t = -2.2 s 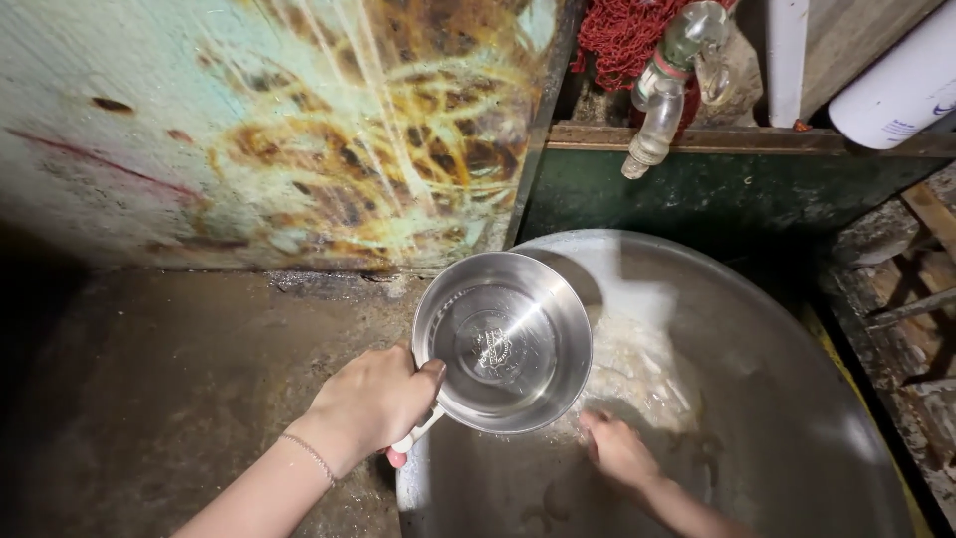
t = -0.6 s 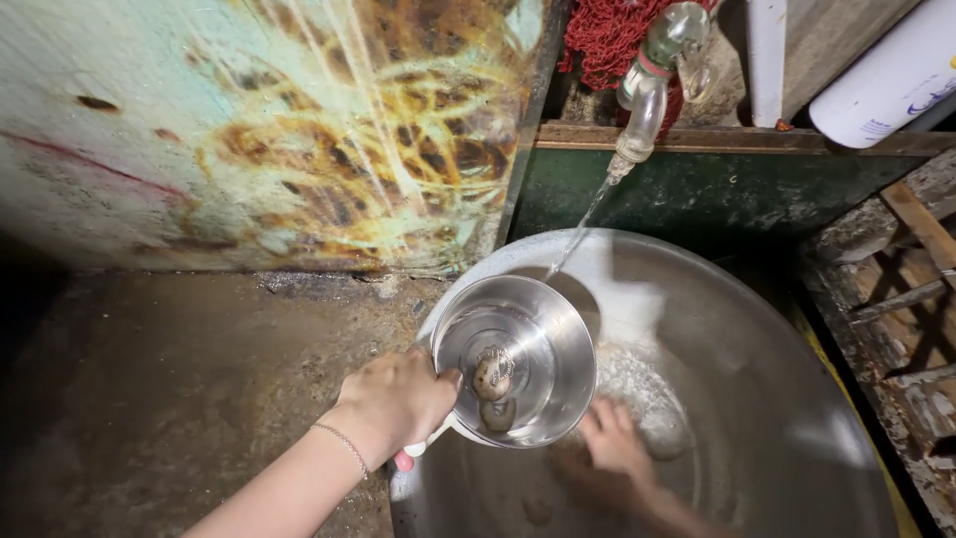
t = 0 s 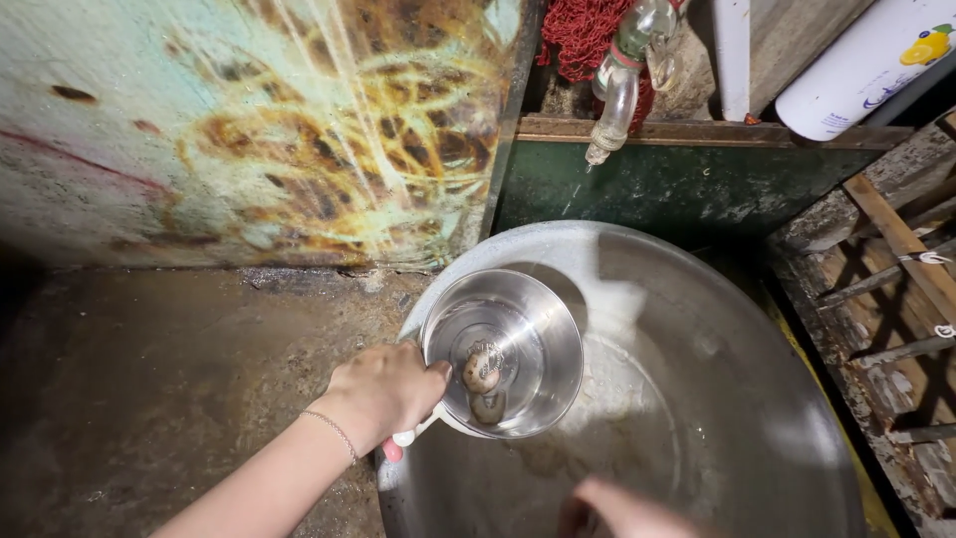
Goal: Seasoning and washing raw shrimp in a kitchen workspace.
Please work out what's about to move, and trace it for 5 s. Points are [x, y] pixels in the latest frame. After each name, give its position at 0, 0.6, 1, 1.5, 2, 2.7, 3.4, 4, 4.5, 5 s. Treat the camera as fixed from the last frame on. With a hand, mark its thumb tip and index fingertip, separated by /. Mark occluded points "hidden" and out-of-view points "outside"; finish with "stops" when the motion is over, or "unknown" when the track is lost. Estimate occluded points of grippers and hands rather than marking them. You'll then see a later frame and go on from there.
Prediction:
small steel saucepan with white handle: [500, 353] [505, 363] [507, 362] [493, 358] [490, 354] [501, 361] [507, 362] [493, 338] [461, 336] [436, 336]
pile of raw peeled shrimp: [484, 380] [486, 390] [499, 383] [488, 380] [485, 378] [492, 386] [499, 383] [496, 363] [476, 359] [455, 358]
left hand: [439, 365]/[402, 397] [443, 370]/[407, 396] [445, 370]/[410, 395] [431, 366]/[398, 411] [426, 363]/[396, 416] [438, 369]/[405, 405] [443, 371]/[414, 401] [433, 357]/[410, 394] [395, 360]/[367, 405] [360, 368]/[343, 428]

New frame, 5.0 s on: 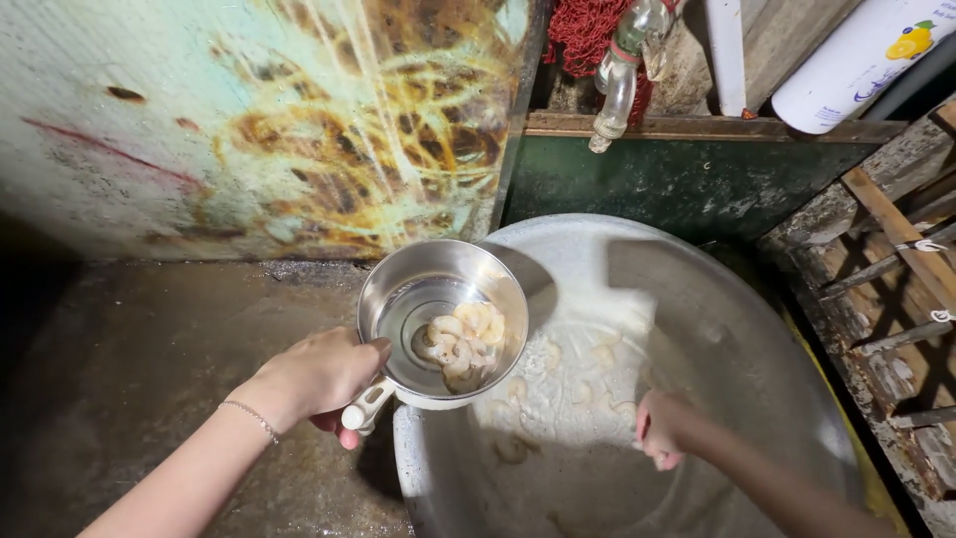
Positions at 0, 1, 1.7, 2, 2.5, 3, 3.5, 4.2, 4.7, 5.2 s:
small steel saucepan with white handle: [444, 321] [474, 332] [456, 327] [458, 326] [472, 331] [485, 335] [475, 332] [485, 341] stops
pile of raw peeled shrimp: [462, 342] [474, 346] [460, 339] [461, 339] [474, 345] [483, 346] [471, 343] [480, 350] stops
left hand: [374, 350]/[359, 405] [412, 359]/[389, 386] [389, 348]/[375, 395] [393, 345]/[374, 396] [408, 345]/[378, 397] [419, 354]/[396, 388] [410, 346]/[385, 394] [418, 352]/[387, 401] [422, 366]/[397, 401] [419, 353]/[387, 398]
right hand: [649, 451]/[631, 447] [552, 276]/[539, 276] [500, 416]/[498, 383] [507, 522]/[500, 515] [636, 420]/[624, 412] [523, 303]/[519, 284] [623, 485]/[610, 485] [651, 422]/[636, 415] [593, 326]/[585, 318] [622, 469]/[616, 454]

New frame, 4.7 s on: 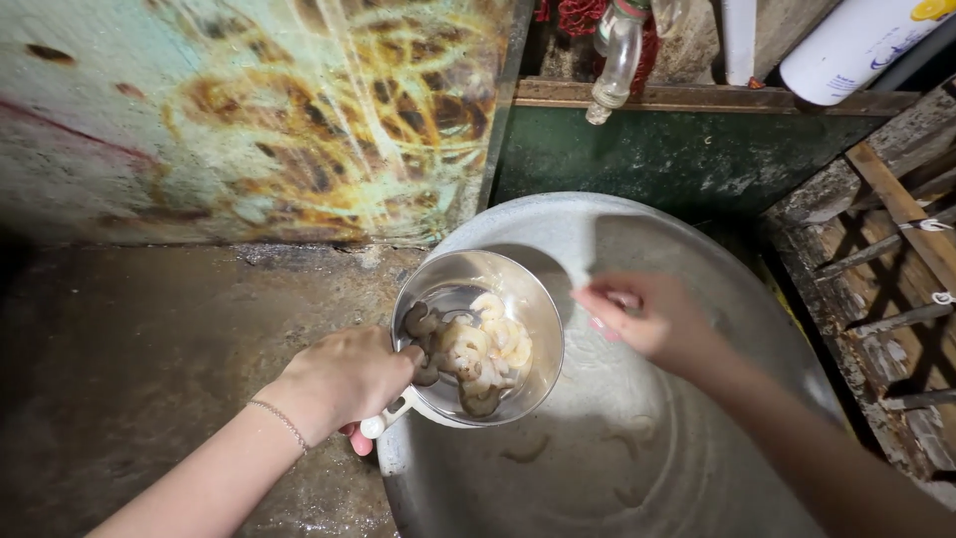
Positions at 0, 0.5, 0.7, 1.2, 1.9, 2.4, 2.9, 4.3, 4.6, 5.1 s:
left hand: [406, 367]/[379, 404] [402, 354]/[367, 406] [404, 358]/[369, 411] [410, 366]/[384, 404] [405, 366]/[383, 397] [422, 350]/[385, 406] [405, 370]/[388, 399] [423, 351]/[386, 408] [421, 347]/[384, 405] [413, 366]/[393, 393]
right hand: [588, 319]/[580, 310] [614, 457]/[607, 442] [610, 451]/[613, 444] [650, 371]/[649, 373] [609, 384]/[619, 370] [623, 450]/[628, 446] [624, 395]/[618, 386] [621, 481]/[625, 469] [624, 472]/[632, 457] [651, 380]/[651, 391]

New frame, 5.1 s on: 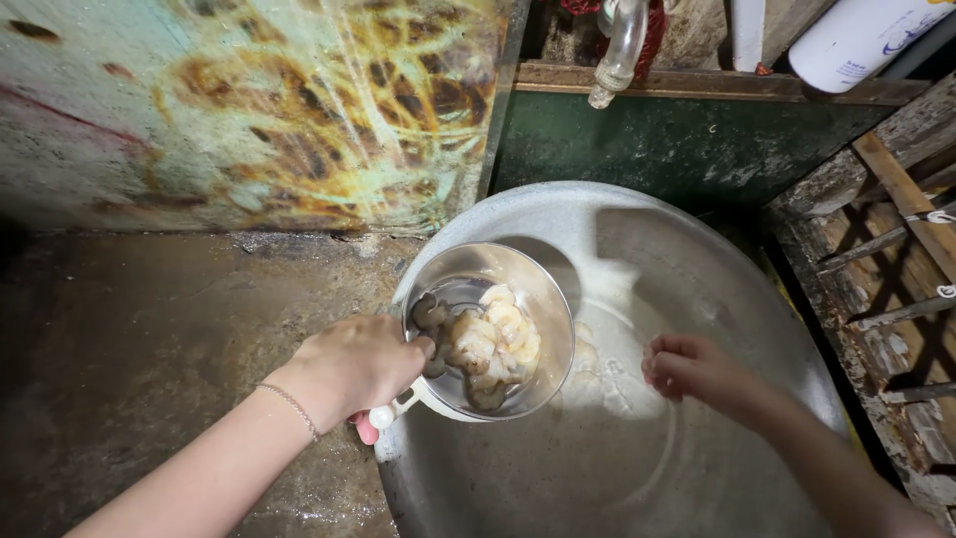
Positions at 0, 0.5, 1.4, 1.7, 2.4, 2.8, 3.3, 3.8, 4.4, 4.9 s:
small steel saucepan with white handle: [488, 330] [492, 330] [468, 320] [473, 327] [485, 333] [485, 330] [482, 333] [481, 326] stops
pile of raw peeled shrimp: [481, 342] [484, 342] [461, 329] [466, 335] [476, 344] [474, 340] [474, 343] [473, 338] stops
left hand: [407, 355]/[387, 382] [411, 354]/[390, 382] [388, 359]/[375, 391] [392, 364]/[377, 396] [403, 357]/[383, 385] [408, 359]/[385, 394] [416, 339]/[377, 397] [405, 352]/[383, 390] [409, 338]/[378, 382] [407, 334]/[373, 395]
right hand: [649, 372]/[649, 383] [585, 321]/[568, 295] [590, 393]/[579, 380] [589, 393]/[580, 379] [643, 362]/[641, 345] [566, 305]/[563, 292] [624, 434]/[618, 432] [625, 412]/[620, 407] [616, 307]/[618, 296] [583, 319]/[570, 305]

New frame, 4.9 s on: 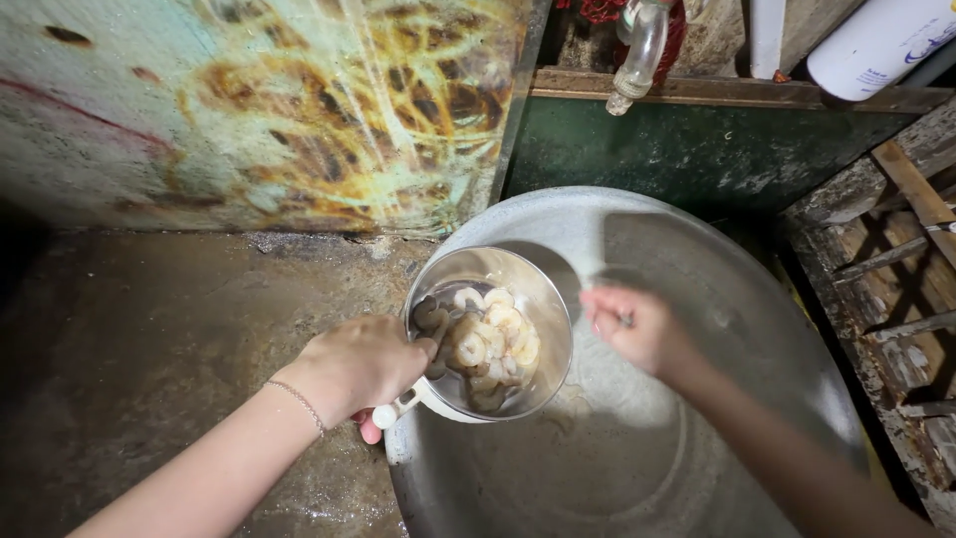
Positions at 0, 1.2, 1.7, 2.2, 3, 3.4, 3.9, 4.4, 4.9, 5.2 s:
left hand: [420, 342]/[385, 402] [414, 363]/[391, 399] [415, 373]/[397, 402] [420, 349]/[384, 404] [408, 364]/[387, 395] [419, 346]/[388, 401] [413, 347]/[379, 403] [414, 347]/[379, 406] [410, 358]/[386, 398] [413, 361]/[386, 400]
right hand: [594, 329]/[581, 315] [622, 379]/[622, 372] [603, 338]/[614, 347] [635, 440]/[632, 424] [675, 384]/[674, 384] [606, 327]/[588, 301] [583, 420]/[590, 422] [629, 415]/[620, 406] [621, 363]/[622, 362] [608, 323]/[606, 308]

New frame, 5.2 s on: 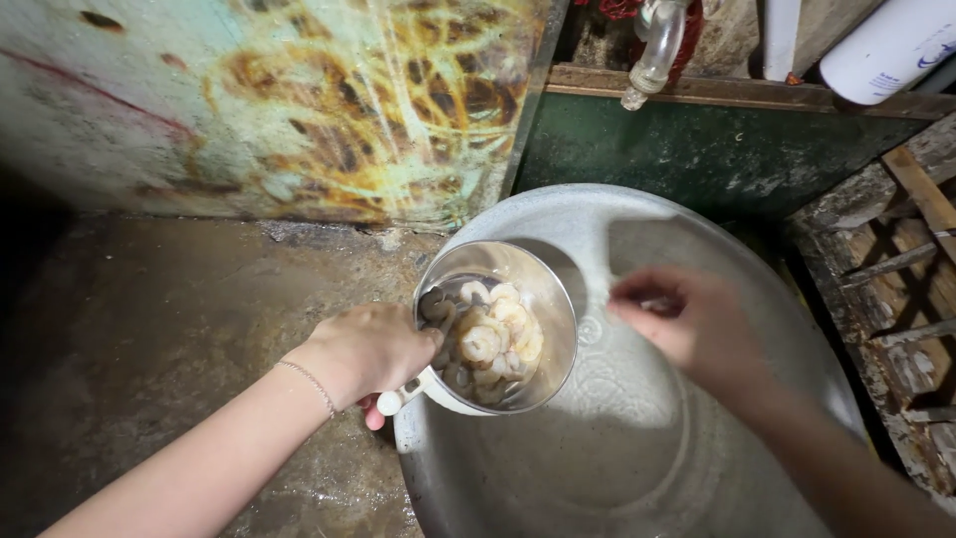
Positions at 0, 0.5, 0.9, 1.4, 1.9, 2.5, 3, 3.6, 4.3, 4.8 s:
small steel saucepan with white handle: [494, 327] [521, 316] [619, 295] [791, 288] [890, 257] [891, 244] [882, 241] [786, 345] [862, 327] [941, 347]
large aluminum basin: [632, 383] [632, 383] [632, 383] [632, 383] [632, 383] [632, 383] [632, 383] [632, 383] [645, 401] [698, 404]
pile of raw peeled shrimp: [484, 339] [510, 320] [597, 306] [733, 267] hidden hidden hidden [729, 342] [789, 330] [859, 341]
left hand: [422, 349]/[396, 387] [441, 336]/[409, 362] [534, 293]/[509, 250] [767, 280]/[702, 216] [827, 244]/[734, 210] [826, 241]/[735, 211] [821, 247]/[734, 211] [707, 297]/[710, 277] [424, 359]/[408, 391] [472, 291]/[470, 347]
right hand: [614, 319]/[613, 304] [575, 315]/[583, 300] [677, 349]/[662, 338] [785, 359]/[897, 324] [871, 350]/outside [872, 339]/outside [866, 333]/outside [787, 404]/[755, 388] [852, 397]/[828, 383] [940, 418]/[905, 386]

